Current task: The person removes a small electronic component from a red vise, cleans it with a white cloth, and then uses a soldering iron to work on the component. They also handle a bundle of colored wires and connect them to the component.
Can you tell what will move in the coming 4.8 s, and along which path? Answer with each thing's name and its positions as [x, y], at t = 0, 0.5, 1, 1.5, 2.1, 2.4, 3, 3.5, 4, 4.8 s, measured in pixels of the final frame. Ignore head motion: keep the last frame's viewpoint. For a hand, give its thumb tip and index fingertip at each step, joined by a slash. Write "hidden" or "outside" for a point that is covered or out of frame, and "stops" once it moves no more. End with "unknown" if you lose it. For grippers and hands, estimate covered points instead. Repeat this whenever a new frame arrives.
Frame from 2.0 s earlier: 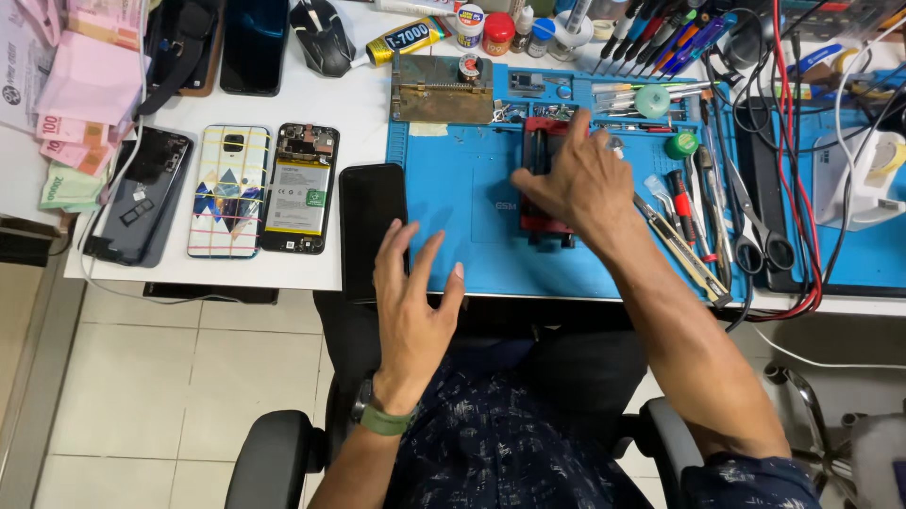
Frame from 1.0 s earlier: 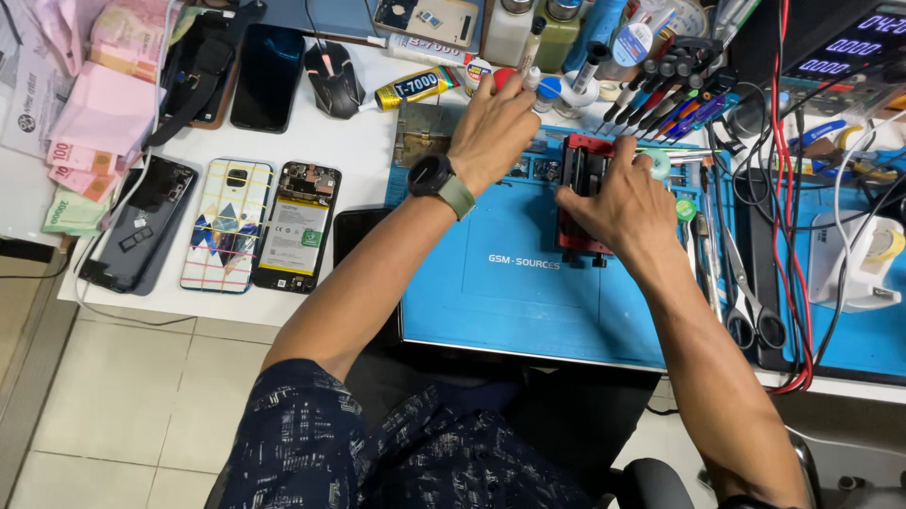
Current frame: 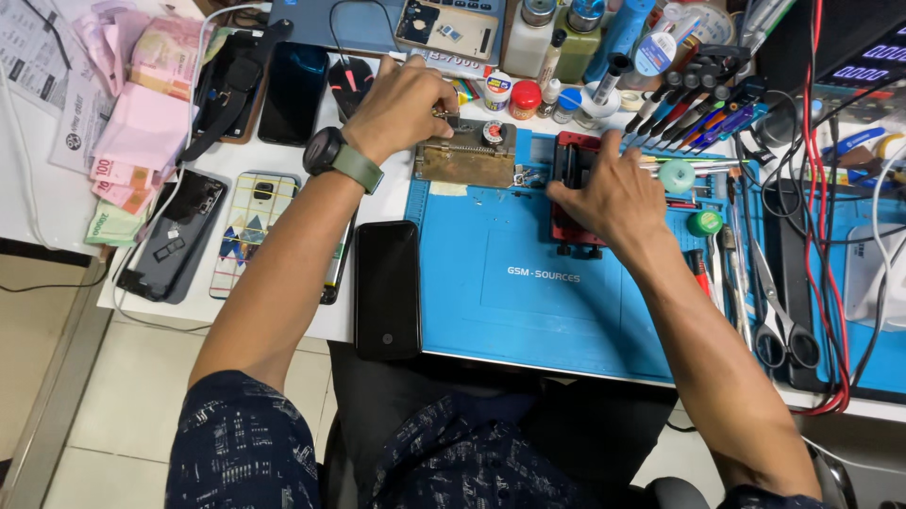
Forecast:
red vise: [576, 192] [568, 178] [547, 178] [547, 180] [556, 180] stops
small circuit board: hidden hidden [443, 110] [472, 110] [500, 156] [518, 193] [500, 230] [585, 301] [648, 337] [686, 395]
left hand: [458, 147]/[459, 118] [452, 153]/[452, 127] [446, 130]/[439, 92] [464, 122]/[460, 112] [497, 175]/[493, 161] [514, 228]/[491, 172] [482, 216]/[491, 204] [570, 319]/[576, 290] [651, 380]/[644, 315] [691, 435]/[674, 376]
right hand: [552, 194]/[610, 155] [539, 179]/[596, 143] [518, 182]/[573, 143] [544, 170]/[566, 138] [519, 179]/[516, 169] [537, 209]/[535, 194] [518, 242]/[512, 236] [606, 310]/[610, 285] [676, 341]/[693, 275] [712, 352]/[706, 352]

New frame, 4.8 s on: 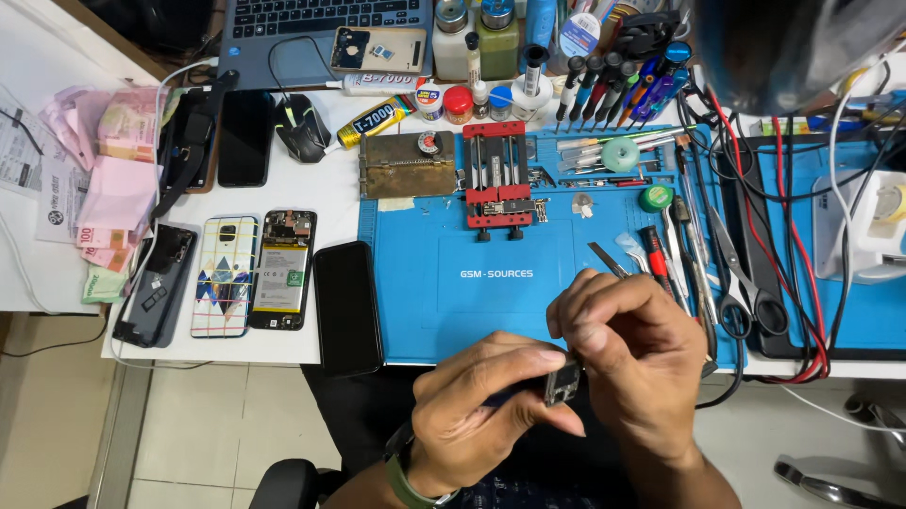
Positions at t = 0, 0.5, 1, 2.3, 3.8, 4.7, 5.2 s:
small circuit board: [563, 380] [535, 394] [502, 390] [469, 341] [466, 314] [460, 360] [341, 329]
left hand: [572, 419]/[549, 363] [542, 427]/[518, 382] [503, 420]/[485, 377] [484, 359]/[469, 336] [453, 332]/[481, 298] [438, 392]/[481, 329] [331, 363]/[341, 312]
right hand: [582, 335]/[585, 335] [548, 342]/[545, 354] [506, 337]/[519, 310] [486, 322]/[505, 290] [462, 418]/[490, 359] [491, 505]/[523, 472] [619, 332]/[615, 318]

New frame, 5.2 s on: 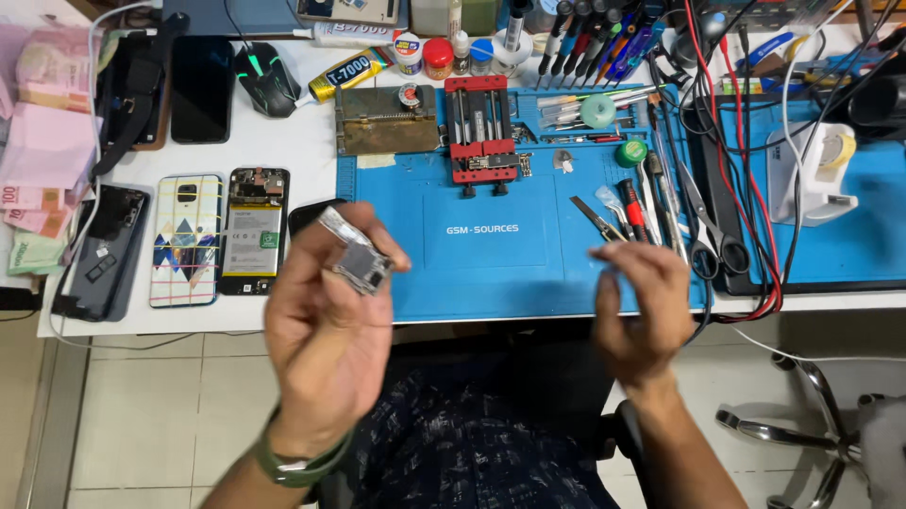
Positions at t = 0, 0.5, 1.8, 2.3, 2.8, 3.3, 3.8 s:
small circuit board: [357, 256] [371, 203] [369, 249] [400, 267] [404, 282] [420, 287] [434, 305]
black toothbrush: [664, 205] [664, 205] [528, 164] [513, 318] [511, 332] [508, 333] [503, 300]
left hand: [348, 291]/[356, 239] [354, 228]/[373, 168] [352, 273]/[368, 220] [382, 300]/[412, 248] [389, 320]/[417, 278] [409, 322]/[426, 280] [425, 329]/[422, 239]
right hand: [612, 272]/[609, 257] [691, 226]/[707, 220] [531, 197]/[542, 193] [523, 344]/[539, 325] [524, 351]/[546, 332] [521, 353]/[540, 337] [520, 323]/[543, 308]

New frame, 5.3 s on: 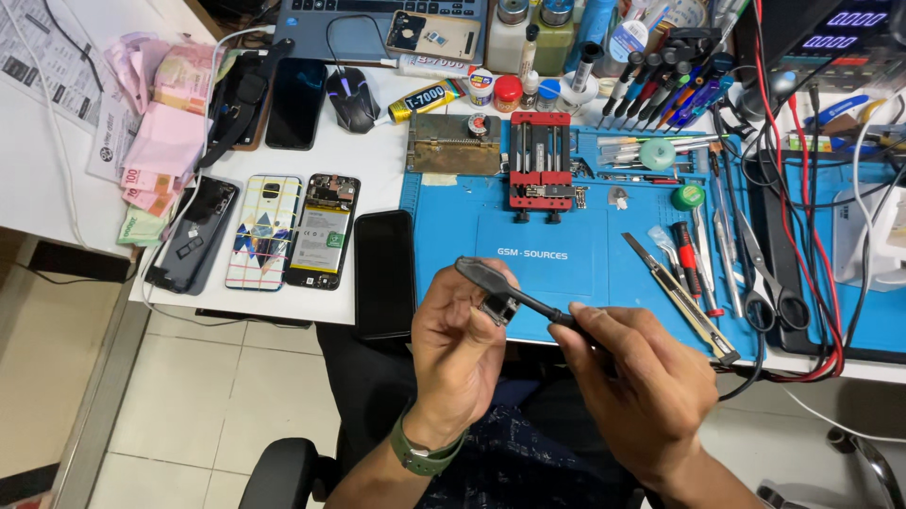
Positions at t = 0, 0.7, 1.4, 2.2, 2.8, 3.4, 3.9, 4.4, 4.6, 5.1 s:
small circuit board: [497, 305] [468, 287] [521, 266] [541, 284] stops
black toothbrush: [545, 308] [628, 262] [656, 270] [647, 263] [657, 259] stops
left hand: [486, 322]/[494, 287] [450, 311]/[471, 264] [521, 292]/[512, 254] [533, 295]/[533, 288] [510, 299]/[517, 291] [512, 298]/[508, 283] [506, 289]/[502, 278] [509, 301]/[506, 285] stops
right hand: [556, 336]/[585, 321] [635, 299]/[644, 285] [662, 304]/[670, 291] [659, 305]/[664, 293] [754, 460]/[750, 458] [695, 217]/[684, 214] [653, 170]/[645, 167] [676, 241]/[669, 236] [674, 256]/[667, 251] [670, 284]/[665, 280]

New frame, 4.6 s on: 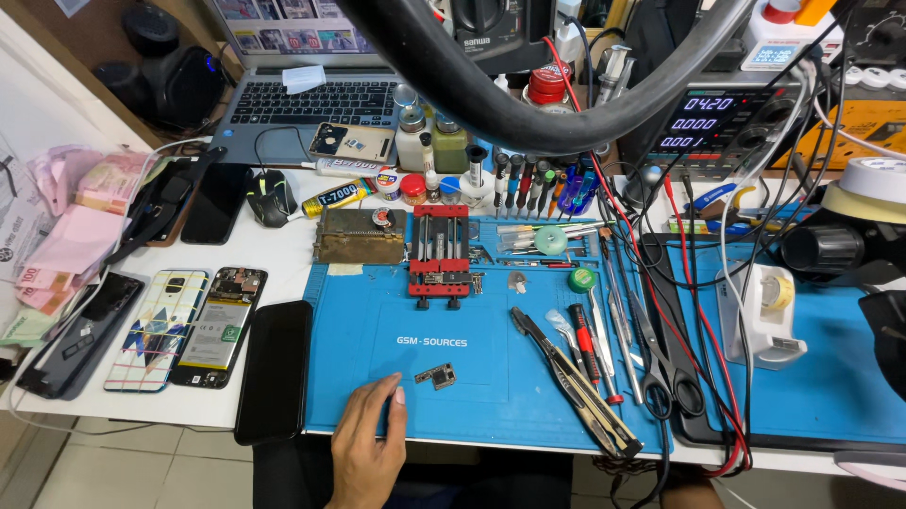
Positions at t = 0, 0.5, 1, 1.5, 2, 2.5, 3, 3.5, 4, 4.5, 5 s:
white cloth: hidden hidden hidden outside outside [433, 388] [435, 398] [429, 399] [444, 387] [475, 373] [431, 384]
left hand: [403, 404]/[400, 385] [403, 400]/[401, 387] [404, 408]/[402, 391] outside outside [407, 412]/[410, 389] [415, 412]/[424, 411] [390, 415]/[397, 402] [400, 405]/[403, 393] [413, 399]/[410, 386] [409, 387]/[420, 373]
right hand: [605, 344]/[599, 339] [609, 373]/[605, 368] [651, 426]/[647, 421] outside outside [435, 421]/[425, 403] [453, 422]/[439, 409] [447, 415]/[439, 412] [477, 395]/[464, 381] [507, 379]/[492, 365] [452, 383]/[441, 387]

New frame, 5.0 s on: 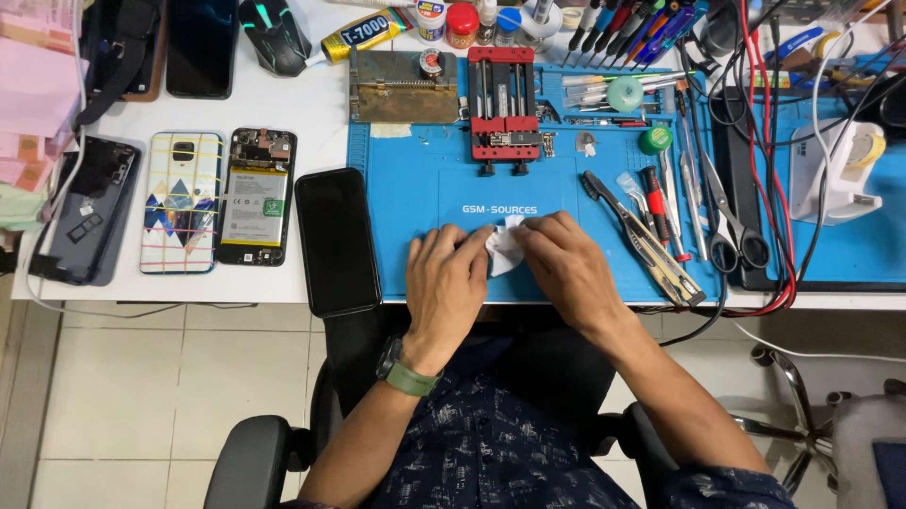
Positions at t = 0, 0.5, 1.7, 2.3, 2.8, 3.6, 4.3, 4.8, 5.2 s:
small circuit board: [510, 241] [510, 241] [487, 227] [495, 236] [501, 239] [499, 229] [497, 220] [508, 235] [534, 243]
white cloth: [505, 246] [513, 208] [510, 227] [522, 232] [544, 236] [482, 227] [494, 248] [600, 237] [610, 228]
left hand: [482, 250]/[493, 235] [451, 242]/[456, 216] [486, 251]/[478, 226] [472, 263]/[481, 233] [511, 263]/[486, 229] [467, 256]/[471, 218] [464, 257]/[475, 219] [519, 257]/[504, 241] [538, 258]/[527, 247]
right hand: [528, 244]/[516, 249] [547, 201]/[537, 194] [525, 267]/[513, 248] [534, 257]/[519, 244] [553, 246]/[540, 236] [498, 230]/[499, 236] [511, 256]/[494, 249] [624, 238]/[611, 221] [559, 277]/[558, 256]

